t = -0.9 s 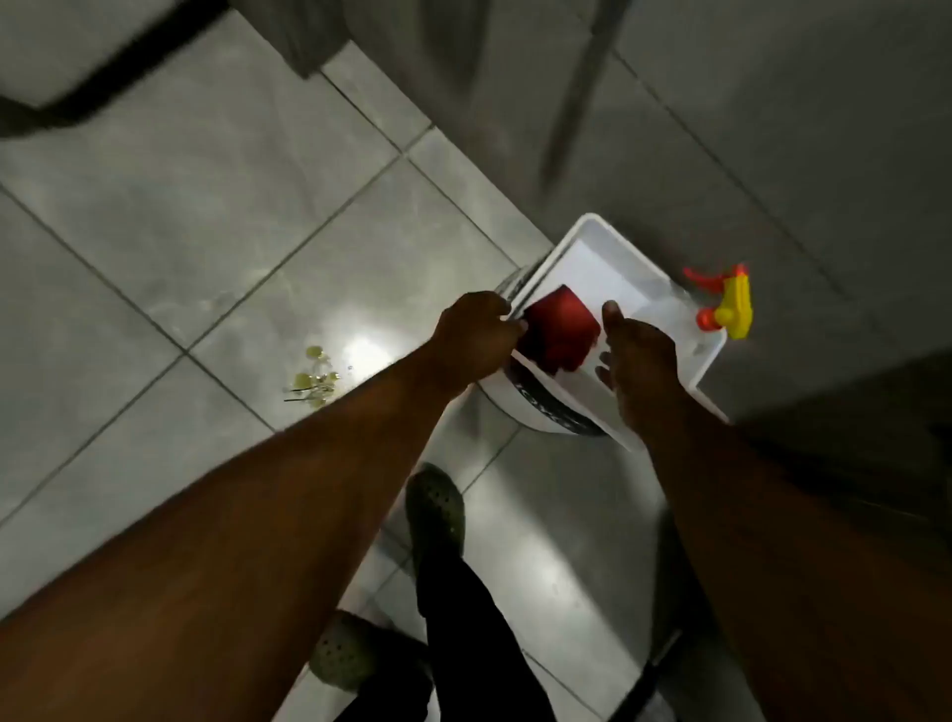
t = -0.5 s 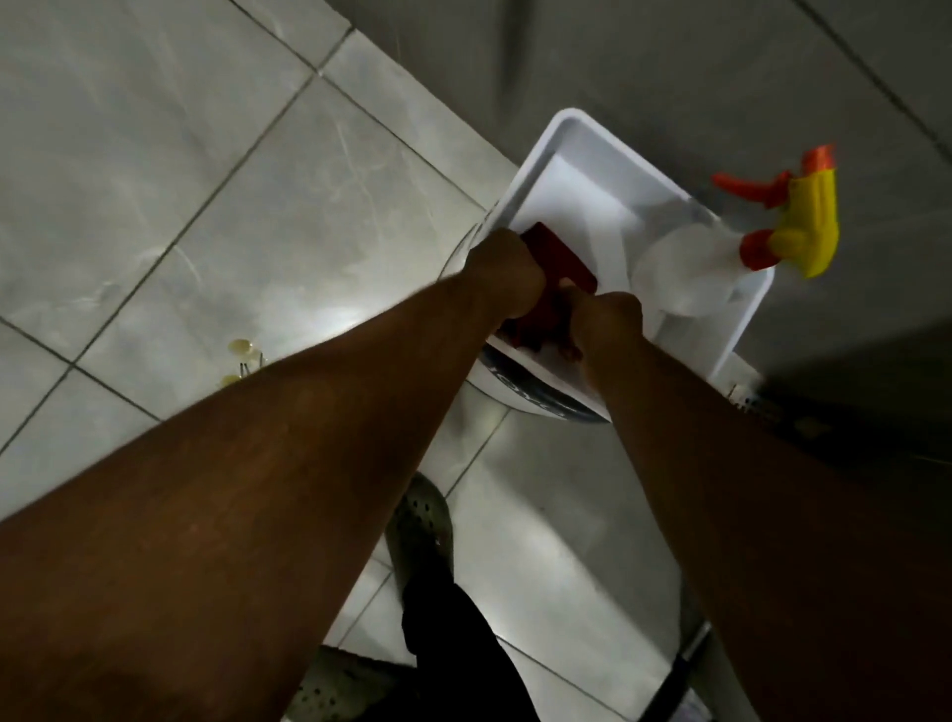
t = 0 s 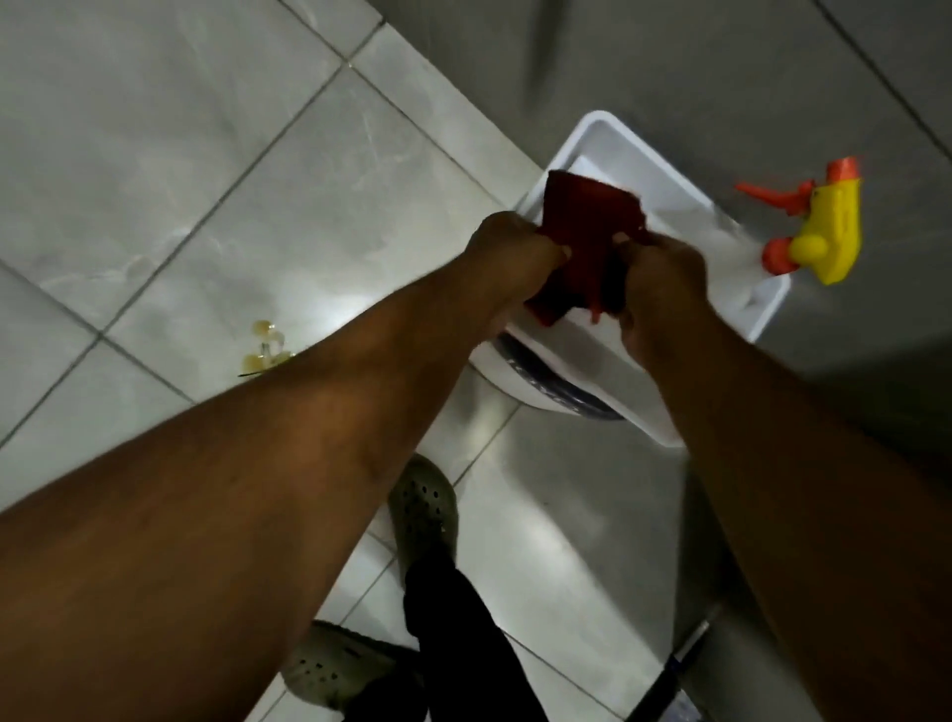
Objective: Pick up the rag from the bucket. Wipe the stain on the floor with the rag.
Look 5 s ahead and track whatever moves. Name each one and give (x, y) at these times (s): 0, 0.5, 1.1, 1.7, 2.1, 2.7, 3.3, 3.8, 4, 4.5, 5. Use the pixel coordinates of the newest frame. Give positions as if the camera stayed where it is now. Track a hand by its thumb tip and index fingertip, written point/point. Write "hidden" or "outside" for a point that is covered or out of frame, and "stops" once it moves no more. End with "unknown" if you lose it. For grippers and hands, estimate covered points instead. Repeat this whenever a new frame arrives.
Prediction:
red folded rag: (586, 243) (231, 380) (291, 377) (264, 337) (301, 334) (286, 341) (277, 331) (187, 348) (157, 376) (290, 301) (221, 381)
left hand: (565, 249)/(551, 245) (210, 395)/(208, 389) (198, 450)/(149, 424) (191, 448)/(138, 421) (190, 447)/(132, 426) (186, 456)/(122, 440) stops
right hand: (615, 251)/(603, 239) (265, 339)/(262, 331) (303, 372)/(324, 345) (254, 356)/(267, 321) (290, 353)/(306, 318) (278, 367)/(292, 330) (290, 371)/(285, 325) (158, 388)/(180, 339) (178, 420)/(156, 378) (236, 320)/(297, 283) (245, 426)/(220, 377)

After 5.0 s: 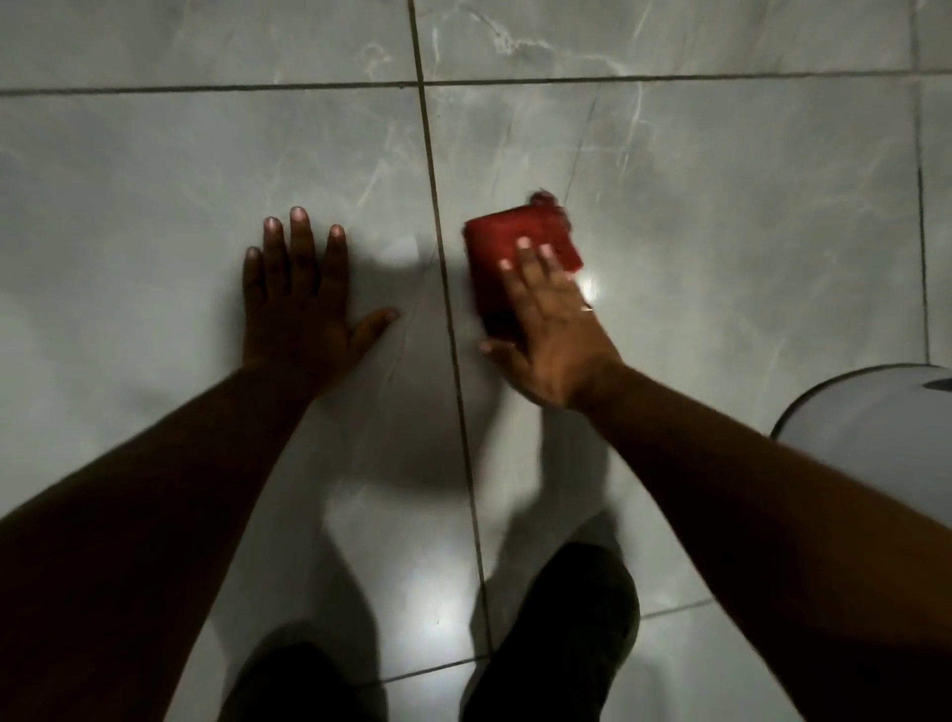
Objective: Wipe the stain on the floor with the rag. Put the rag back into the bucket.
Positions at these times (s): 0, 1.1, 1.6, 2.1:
red folded rag: (522, 265) (607, 339) (503, 311) (868, 313)
left hand: (389, 317)/(333, 228) (391, 315)/(336, 230) (478, 309)/(454, 305) (816, 313)/(795, 267)
right hand: (486, 341)/(513, 259) (517, 333)/(605, 323) (543, 289)/(572, 286) (916, 331)/(899, 323)

